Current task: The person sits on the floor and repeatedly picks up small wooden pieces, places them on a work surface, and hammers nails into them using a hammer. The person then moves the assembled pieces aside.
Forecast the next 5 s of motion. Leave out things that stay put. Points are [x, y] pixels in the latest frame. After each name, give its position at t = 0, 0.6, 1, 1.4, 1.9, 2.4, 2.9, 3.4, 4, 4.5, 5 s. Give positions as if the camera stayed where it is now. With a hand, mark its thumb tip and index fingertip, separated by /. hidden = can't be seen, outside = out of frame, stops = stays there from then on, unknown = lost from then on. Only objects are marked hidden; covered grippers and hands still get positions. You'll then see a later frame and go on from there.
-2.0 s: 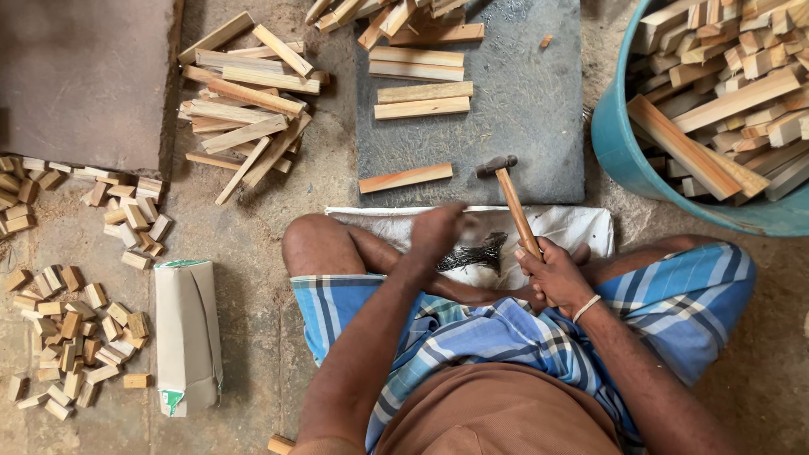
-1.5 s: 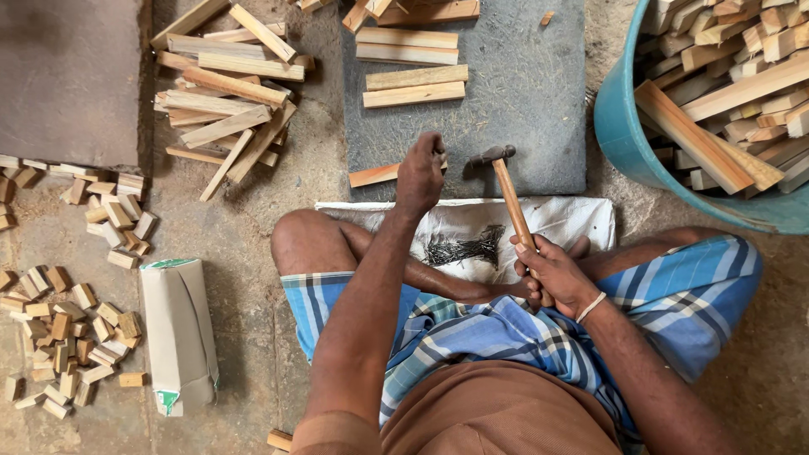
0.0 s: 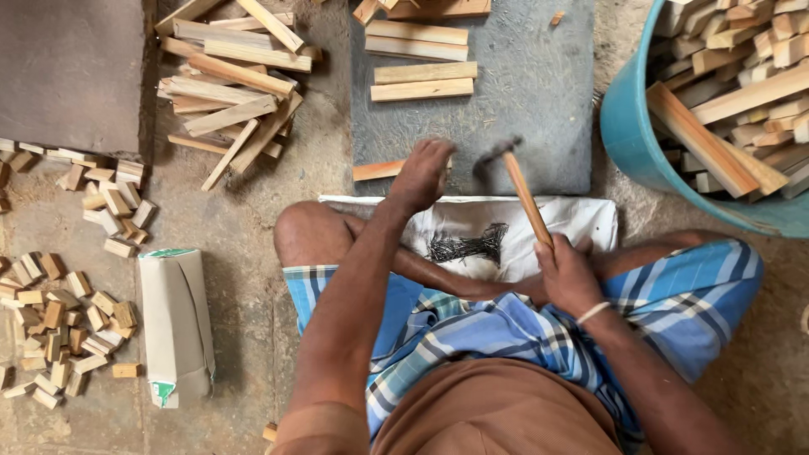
wooden-handled hammer: [522, 190] [544, 221] [544, 221] [509, 180] [511, 190] [499, 177] [508, 165] [511, 166] [550, 175] [548, 190] [535, 190]
orange-streaked wooden slat: [401, 167] [403, 157] [399, 158] [399, 158] [386, 165] [384, 167] [385, 167] [384, 165] [235, 137] stops
pale wooden slat: [422, 90] [422, 90] [422, 90] [422, 90] [422, 90] [422, 90] [422, 90] [422, 90] [436, 99] [434, 134] [416, 155]
left hand: [445, 168]/[453, 142] [401, 166]/[388, 160] [473, 242]/[480, 235] [473, 234]/[475, 227] [421, 162]/[418, 147] [427, 159]/[423, 145] [431, 167]/[421, 139] [425, 165]/[428, 138] [416, 122]/[410, 101] [410, 151]/[410, 147] [506, 259]/[517, 242]
right hand: [533, 243]/[540, 249] [676, 383]/[697, 334] [556, 203]/[559, 195] [508, 236]/[512, 218] [512, 244]/[512, 226] [511, 236]/[518, 224] [528, 235]/[537, 214] [540, 229]/[548, 221] [584, 228]/[587, 193] [561, 237]/[564, 206] [533, 232]/[531, 233]

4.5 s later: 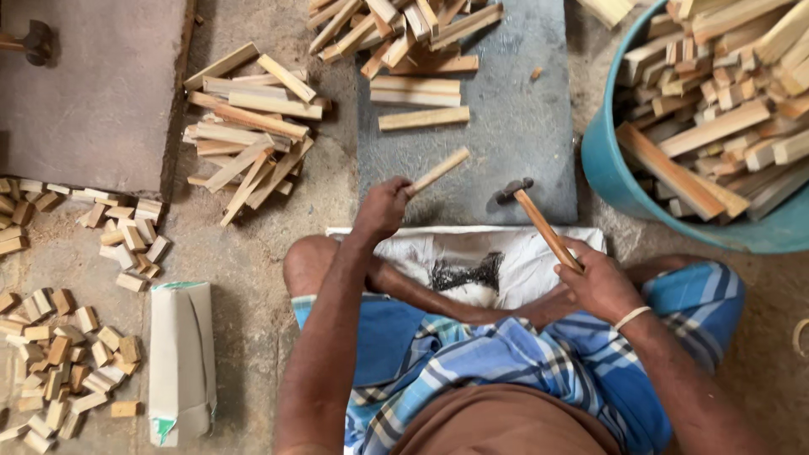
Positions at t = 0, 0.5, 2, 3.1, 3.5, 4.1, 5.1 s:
wooden-handled hammer: [538, 221] [527, 222] [497, 210] [520, 221] [514, 214] [515, 225] [494, 216]
pale wooden slat: [432, 174] [416, 194] [392, 207] [416, 165] [422, 194] [399, 205] [397, 208]
left hand: [410, 190]/[410, 187] [504, 291]/[514, 275] [433, 205]/[428, 182] [431, 173]/[421, 161] [400, 205]/[389, 189] [471, 281]/[482, 271] [444, 205]/[441, 188]
right hand: [555, 267]/[555, 238] [529, 263]/[527, 264] [514, 267]/[522, 258] [532, 272]/[538, 283] [525, 258]/[528, 273] [523, 271]/[526, 285] [513, 272]/[525, 261]

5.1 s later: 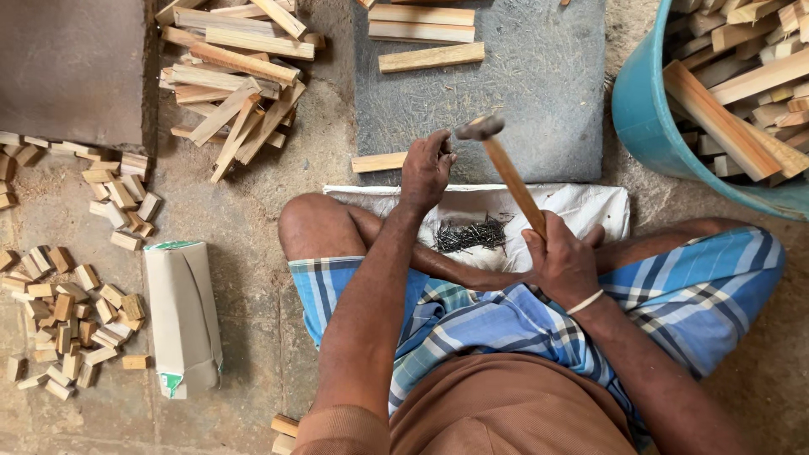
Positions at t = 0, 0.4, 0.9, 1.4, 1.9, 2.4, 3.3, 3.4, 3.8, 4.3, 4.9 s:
wooden-handled hammer: [508, 172] [552, 166] [516, 173] [559, 173] [552, 183] [535, 177] [522, 168] [516, 167] [519, 164] stops
pale wooden slat: [399, 161] [401, 161] [390, 160] [220, 22] stops
yellowish wooden slat: [431, 57] [431, 57] [431, 57] [435, 58] [440, 140] [432, 137] [413, 143] stops
left hand: [452, 156]/[449, 137] [445, 161]/[438, 126] [434, 162]/[448, 140] [421, 86]/[404, 50] [421, 143]/[425, 139] [430, 145]/[438, 129] [482, 225]/[490, 216] [482, 225]/[492, 213] [479, 223]/[497, 207] stops
right hand: [525, 232]/[538, 221] [558, 241]/[565, 223] [543, 235]/[552, 212] [601, 219]/[601, 184] [579, 234]/[583, 199] [542, 227]/[540, 224] [525, 214]/[521, 212] [520, 214]/[516, 212] stops

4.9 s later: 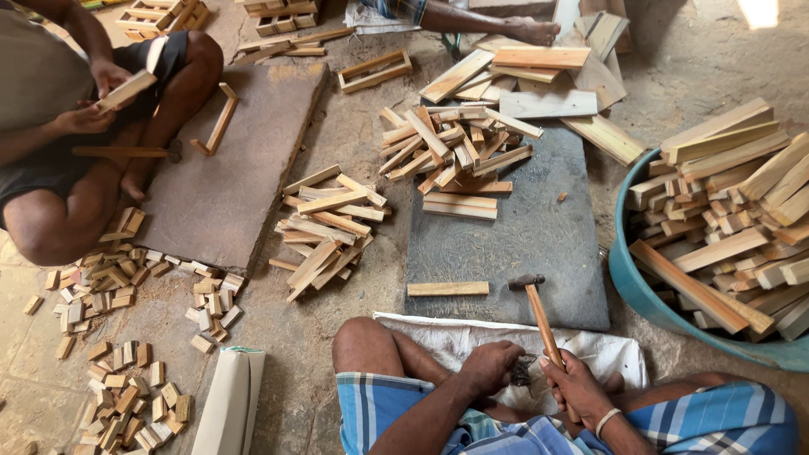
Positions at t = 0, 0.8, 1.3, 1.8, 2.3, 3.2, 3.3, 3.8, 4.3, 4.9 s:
wooden-handled hammer: [542, 317] [540, 311] [526, 304] [524, 303] [566, 325] [562, 323] stops
left hand: [508, 369]/[523, 353] [488, 297]/[484, 278] [489, 300]/[483, 284] [481, 305]/[473, 276] [435, 275]/[421, 271] [499, 335]/[509, 327] [503, 359]/[513, 350] [494, 356]/[507, 351] [495, 369]/[501, 359] [489, 365]/[494, 355]
right hand: [542, 360]/[541, 361] [550, 367]/[553, 379] [548, 368]/[558, 356] [549, 369]/[561, 368] [566, 384]/[565, 382] [565, 369]/[569, 367] [567, 368]/[571, 365] [562, 364]/[566, 368] [552, 370]/[573, 339] [540, 374]/[542, 352]

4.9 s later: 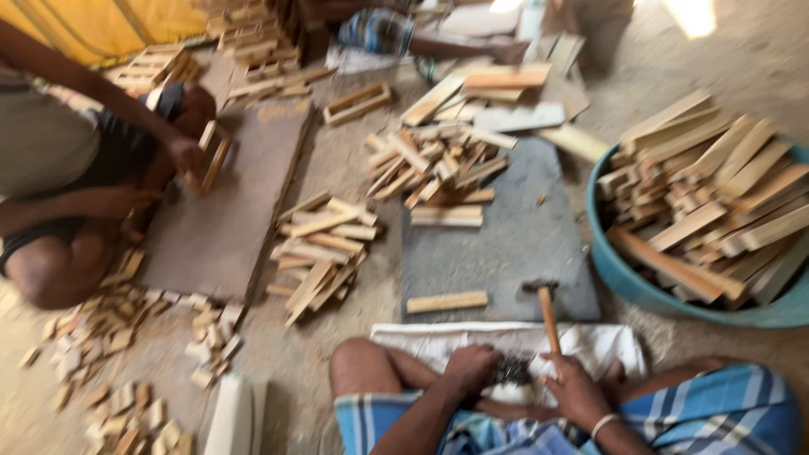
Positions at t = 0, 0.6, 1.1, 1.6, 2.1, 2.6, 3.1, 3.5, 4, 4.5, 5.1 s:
wooden-handled hammer: [550, 320] [549, 319] [550, 319] [551, 321] [557, 333] [557, 333] [554, 325] [550, 320] [519, 320] [522, 320] [573, 306]
yellowish wooden slat: [446, 302] [446, 302] [446, 302] [446, 302] [446, 302] [446, 302] [448, 305] [446, 309] [446, 310] [447, 310] [288, 252]
left hand: [492, 374]/[496, 363] [491, 367]/[501, 351] [500, 369]/[499, 358] [503, 371]/[499, 361] [501, 366]/[499, 357] [493, 362]/[498, 351] [451, 312]/[457, 304] [485, 303]/[480, 290] [487, 307]/[481, 295] [470, 306]/[468, 281] [410, 264]/[395, 241]
right hand: [543, 377]/[542, 354] [544, 379]/[542, 356] [544, 382]/[543, 359] [545, 383]/[545, 359] [546, 289]/[564, 302] [477, 322]/[539, 242] [553, 385]/[565, 350] [557, 367]/[548, 372] [546, 373]/[557, 364] [560, 380]/[575, 375] [626, 356]/[627, 339]

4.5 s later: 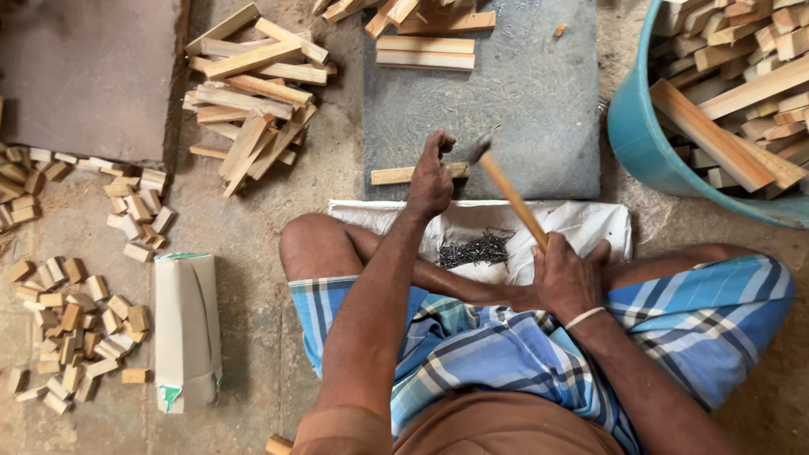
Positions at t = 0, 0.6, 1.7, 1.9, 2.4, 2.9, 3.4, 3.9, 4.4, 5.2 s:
wooden-handled hammer: [508, 192] [574, 178] [573, 185] [567, 201] [508, 191] [520, 191] [518, 188] [520, 193] [502, 188] [540, 176]
yellowish wooden slat: [418, 173] [201, 92] stops
pale and orange wooden slat: [425, 59] [425, 59] [447, 142] [429, 166] [415, 164] stops
left hand: [446, 167]/[447, 136] [374, 113]/[354, 80] [437, 142]/[445, 139] [430, 161]/[438, 146] [477, 248]/[488, 238] [476, 232]/[479, 223] [431, 167]/[430, 155] [454, 157]/[458, 138] [461, 165]/[453, 146] [466, 156]/[460, 168]
right hand: [535, 250]/[551, 245] [615, 232]/[620, 212] [596, 226]/[602, 197] [579, 249]/[588, 221] [511, 238]/[512, 235] [510, 237]/[511, 225] [511, 233]/[510, 231] [516, 239]/[512, 238] [522, 237]/[538, 235] [541, 236]/[549, 234]

